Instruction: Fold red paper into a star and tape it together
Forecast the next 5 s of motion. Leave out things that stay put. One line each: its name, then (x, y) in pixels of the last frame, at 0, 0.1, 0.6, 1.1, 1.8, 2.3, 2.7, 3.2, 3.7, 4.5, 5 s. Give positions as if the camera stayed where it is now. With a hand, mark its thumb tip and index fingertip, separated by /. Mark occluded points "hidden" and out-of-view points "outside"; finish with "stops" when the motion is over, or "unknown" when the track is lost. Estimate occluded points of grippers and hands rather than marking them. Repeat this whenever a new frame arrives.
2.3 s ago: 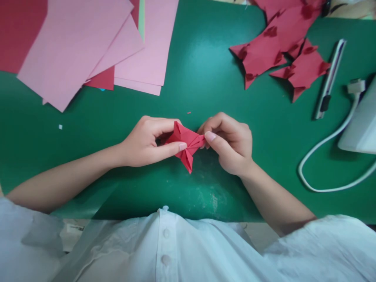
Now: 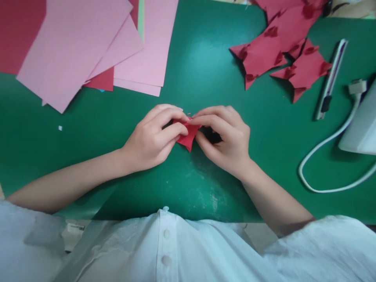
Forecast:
left hand: (176, 131)/(185, 135) (173, 131)/(186, 137) (175, 130)/(187, 133) (176, 131)/(189, 131) (178, 136)/(179, 137) (180, 136)/(179, 135) (180, 136)/(178, 135) (179, 134)/(180, 135) stops
right hand: (197, 127)/(188, 124) (196, 129)/(189, 126) (188, 138)/(186, 142) (193, 134)/(186, 140) (194, 133)/(188, 138) (196, 132)/(188, 136) (193, 133)/(186, 135) stops

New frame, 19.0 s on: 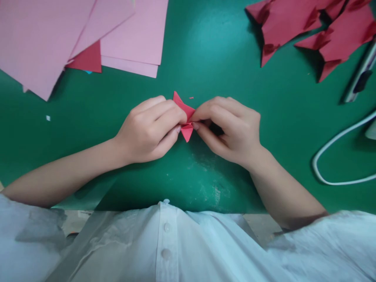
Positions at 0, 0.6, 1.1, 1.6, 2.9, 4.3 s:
right hand: (195, 120)/(191, 123) (195, 118)/(191, 122) (193, 119)/(189, 122) (194, 119)/(190, 123) (185, 133)/(186, 125) (194, 124)/(187, 124)

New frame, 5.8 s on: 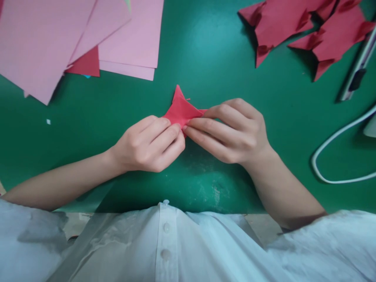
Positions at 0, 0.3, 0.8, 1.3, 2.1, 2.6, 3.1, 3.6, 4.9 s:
left hand: (174, 137)/(181, 138) (177, 136)/(175, 140) (177, 130)/(173, 133) (177, 131)/(173, 133) (178, 127)/(174, 128) (176, 130)/(176, 126) (176, 131)/(178, 124) (176, 130)/(177, 123) (177, 134)/(176, 119)
right hand: (193, 128)/(188, 129) (194, 128)/(193, 133) (190, 130)/(189, 130) (187, 130)/(187, 130) (186, 127)/(187, 127) (185, 132)/(186, 130) (183, 132)/(182, 107) (183, 133)/(175, 103) (183, 134)/(185, 126)

